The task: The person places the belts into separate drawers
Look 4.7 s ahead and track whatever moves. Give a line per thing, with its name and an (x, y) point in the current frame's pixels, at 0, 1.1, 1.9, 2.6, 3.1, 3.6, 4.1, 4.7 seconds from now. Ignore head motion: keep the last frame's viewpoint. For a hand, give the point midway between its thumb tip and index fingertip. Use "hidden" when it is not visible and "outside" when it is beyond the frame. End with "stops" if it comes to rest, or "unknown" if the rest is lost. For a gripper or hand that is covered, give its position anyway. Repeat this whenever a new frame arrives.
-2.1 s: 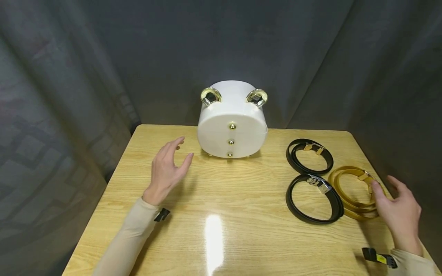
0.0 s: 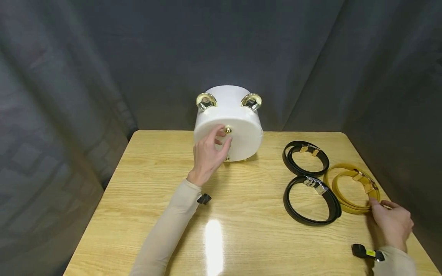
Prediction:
white top drawer with gold knob: (229, 127) (229, 128) (229, 131) (229, 134) (228, 136) (228, 137) (228, 139) (229, 144)
coiled yellow belt: (352, 189) (351, 188) (353, 191) (361, 198) (365, 197) stops
left hand: (231, 133) (232, 130) (232, 137) (233, 140) (232, 142) (232, 145) (232, 148) (233, 154)
right hand: (387, 205) (386, 203) (390, 205) (401, 211) (405, 217) (405, 215) stops

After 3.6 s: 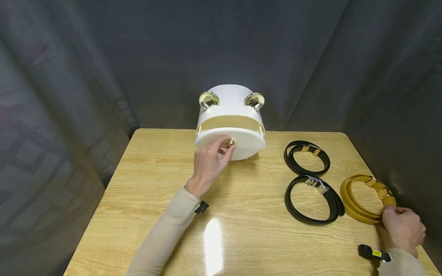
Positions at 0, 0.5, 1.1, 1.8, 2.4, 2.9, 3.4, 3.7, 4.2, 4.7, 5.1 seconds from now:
coiled yellow belt: (367, 199) (368, 198) (368, 199) (369, 199) (368, 197) (366, 195) (367, 192) (366, 188) (364, 182) (357, 178) (346, 175)
left hand: (235, 144) (234, 147) (236, 154) (215, 147) (195, 134) (197, 133) stops
right hand: (405, 215) (406, 213) (407, 214) (405, 216) (405, 215) (404, 215) (403, 210) (403, 203) (401, 194) (393, 187) (376, 183)

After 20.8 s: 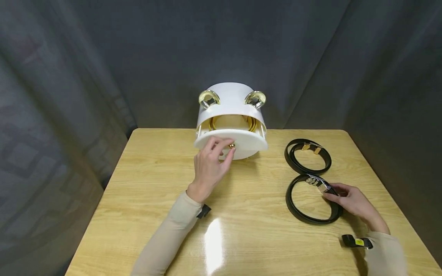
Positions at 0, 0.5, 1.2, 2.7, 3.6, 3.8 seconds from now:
white top drawer with gold knob: (231, 138) (232, 137) (232, 133) (232, 128) stops
left hand: (237, 145) (237, 144) (237, 140) (236, 131) stops

